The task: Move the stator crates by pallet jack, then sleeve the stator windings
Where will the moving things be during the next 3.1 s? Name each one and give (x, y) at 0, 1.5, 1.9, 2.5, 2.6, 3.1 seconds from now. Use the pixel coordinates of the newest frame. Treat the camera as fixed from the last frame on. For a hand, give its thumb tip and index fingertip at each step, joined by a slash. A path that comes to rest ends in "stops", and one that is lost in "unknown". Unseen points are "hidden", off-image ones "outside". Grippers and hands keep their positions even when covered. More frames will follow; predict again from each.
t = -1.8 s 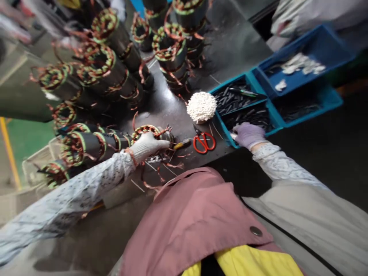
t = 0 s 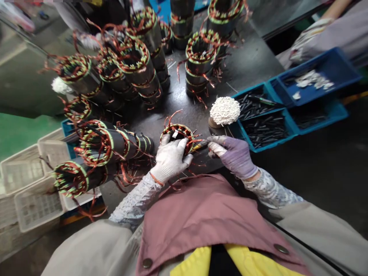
copper-wound stator: (177, 141) (169, 140) (173, 141) stops
black insulating sleeve: (201, 143) (196, 151) stops
black insulating sleeve: hidden hidden (263, 133) (199, 141) stops
left hand: (191, 154)/(188, 142) (181, 156)/(179, 146) (182, 156)/(182, 144) stops
right hand: (207, 141)/(203, 138) (242, 139)/(246, 139) (249, 131)/(248, 132) (201, 143)/(200, 139) stops

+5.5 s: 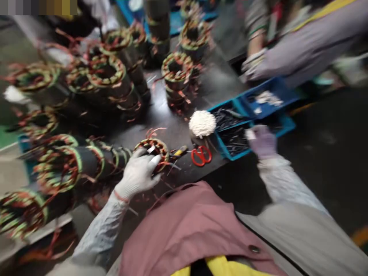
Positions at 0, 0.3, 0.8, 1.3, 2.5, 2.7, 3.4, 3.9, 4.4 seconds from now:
copper-wound stator: (151, 155) (149, 159) (149, 159) (150, 159) (141, 158) (140, 157) (139, 159) (151, 159) (152, 159)
black insulating sleeve: hidden hidden hidden hidden hidden (219, 146) (164, 160) (171, 147) hidden
left hand: (157, 174)/(160, 163) (156, 176)/(158, 164) (158, 175)/(160, 164) (158, 175)/(160, 164) (151, 174)/(151, 164) (150, 174)/(151, 164) (149, 177)/(151, 166) (147, 165)/(145, 154) (144, 148)/(146, 149)

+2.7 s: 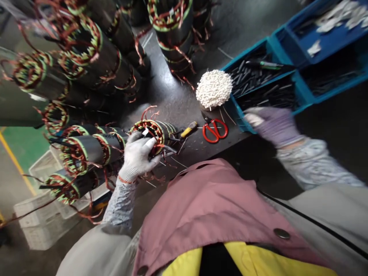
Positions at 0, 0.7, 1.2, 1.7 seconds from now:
copper-wound stator: (147, 137) (146, 140) (155, 139) (159, 139)
black insulating sleeve: (243, 115) (176, 137) (181, 123) hidden
left hand: (159, 153)/(159, 143) (157, 156)/(159, 146) (151, 146)/(149, 135) (148, 129)/(152, 128)
right hand: (238, 118)/(237, 120) (178, 136)/(174, 135) (194, 128)/(191, 121) (175, 143)/(163, 131)

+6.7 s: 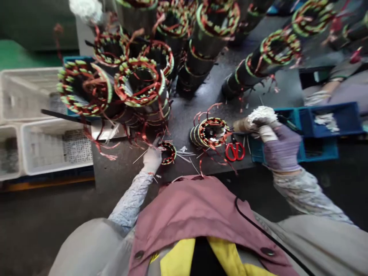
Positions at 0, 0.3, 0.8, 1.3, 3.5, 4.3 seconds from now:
copper-wound stator: (166, 153) (166, 143) (180, 147) (180, 147) hidden hidden
copper-wound stator: (213, 133) (213, 133) (212, 133) (210, 133) (161, 144) hidden
left hand: (162, 151)/(165, 148) (165, 145)/(168, 142) (205, 126)/(205, 121) (208, 128)/(204, 130) (175, 150)/(166, 148) (205, 133)/(203, 133)
right hand: (263, 127)/(257, 120) (239, 131)/(233, 125) (222, 134)/(214, 128) (215, 140)/(209, 132) (209, 134)/(207, 130) (215, 135)/(209, 133)

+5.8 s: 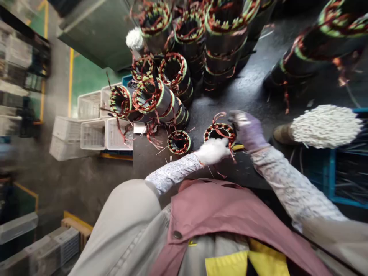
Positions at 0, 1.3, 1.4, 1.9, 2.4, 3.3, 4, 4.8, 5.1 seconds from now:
copper-wound stator: (219, 138) (176, 139) stops
left hand: (230, 151)/(228, 147) (226, 150)/(225, 148) (226, 152)/(225, 150) (222, 156)/(223, 154) (220, 152)/(216, 155) (213, 153)/(212, 154) (224, 137)/(225, 147) (215, 153)/(221, 147) (219, 153)/(225, 144)
right hand: (234, 113)/(223, 112) (226, 154)/(225, 145) (226, 156)/(225, 147) (221, 157)/(222, 146) (221, 158)/(219, 148) (219, 156)/(216, 148) (219, 156)/(216, 149) (221, 151)/(219, 148) (229, 152)/(228, 144)

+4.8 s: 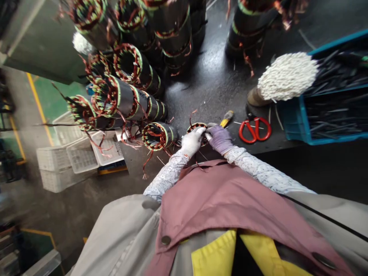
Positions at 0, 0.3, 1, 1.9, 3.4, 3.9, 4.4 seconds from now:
stack of wound stators: (171, 31) (171, 31) (171, 31) (171, 31) (171, 31) (217, 14) (197, 91)
left hand: (201, 138)/(205, 130) (205, 136)/(208, 126) (201, 136)/(200, 138) (199, 128)/(202, 126) unknown
right hand: (206, 134)/(204, 132) (212, 133)/(211, 125) (207, 137)/(208, 135) (196, 122)/(192, 119) (149, 147)/(145, 142) unknown

